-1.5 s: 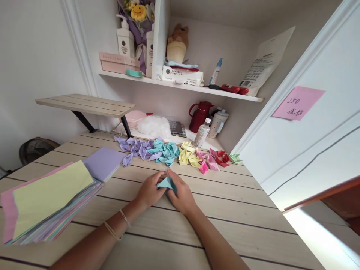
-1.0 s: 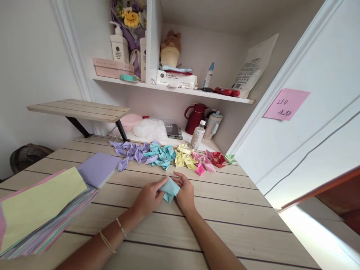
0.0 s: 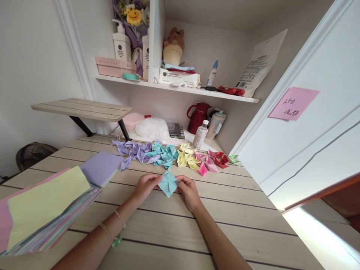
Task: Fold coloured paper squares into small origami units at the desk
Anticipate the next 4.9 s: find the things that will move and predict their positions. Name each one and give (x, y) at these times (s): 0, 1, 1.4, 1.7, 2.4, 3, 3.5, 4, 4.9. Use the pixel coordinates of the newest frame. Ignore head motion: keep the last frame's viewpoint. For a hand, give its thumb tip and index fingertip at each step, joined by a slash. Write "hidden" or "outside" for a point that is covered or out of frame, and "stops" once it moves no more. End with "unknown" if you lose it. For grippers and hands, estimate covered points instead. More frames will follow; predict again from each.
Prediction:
left hand: (163, 179)/(164, 181) (165, 181)/(165, 182) (166, 181)/(167, 181) (166, 181)/(168, 179) (165, 182)/(161, 187) (168, 184)/(165, 183) (164, 184)/(165, 181) (165, 186)/(167, 181) (169, 193)/(168, 191)
right hand: (176, 181)/(175, 182) (169, 185)/(166, 179) (169, 185)/(166, 182) (171, 182)/(170, 186) (169, 183)/(168, 184) (166, 192)/(166, 186) (166, 189)/(166, 184) (168, 184)/(164, 187) (169, 191)/(167, 182)

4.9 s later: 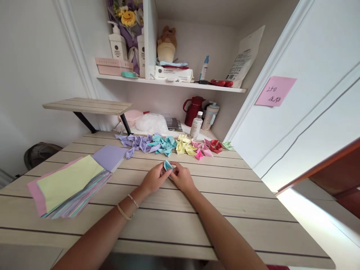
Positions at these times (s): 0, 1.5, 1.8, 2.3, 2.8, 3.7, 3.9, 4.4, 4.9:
light blue origami paper: (168, 166) (169, 173) (166, 175) (162, 180) (164, 177) (165, 174) (166, 174) (166, 175) (167, 177)
left hand: (171, 172)/(169, 172) (168, 175)/(166, 169) (165, 175)/(165, 172) (163, 175)/(162, 172) (165, 177)/(165, 172) (166, 177)/(164, 174) (166, 176)/(164, 172) (166, 178)/(164, 174) (166, 179)/(165, 176)
right hand: (170, 172)/(168, 165) (174, 169)/(172, 171) (171, 172)/(170, 171) (165, 183)/(165, 175) (168, 180)/(166, 171) (170, 175)/(167, 177) stops

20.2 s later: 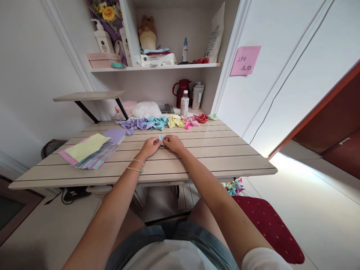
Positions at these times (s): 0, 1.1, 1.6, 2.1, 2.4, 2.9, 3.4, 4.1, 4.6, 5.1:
left hand: (163, 142)/(162, 145) (162, 140)/(160, 139) (163, 140)/(160, 140) (159, 138)/(159, 138) (161, 140)/(158, 138) (161, 141)/(159, 140) (160, 144)/(161, 141) (158, 141)/(158, 138) stops

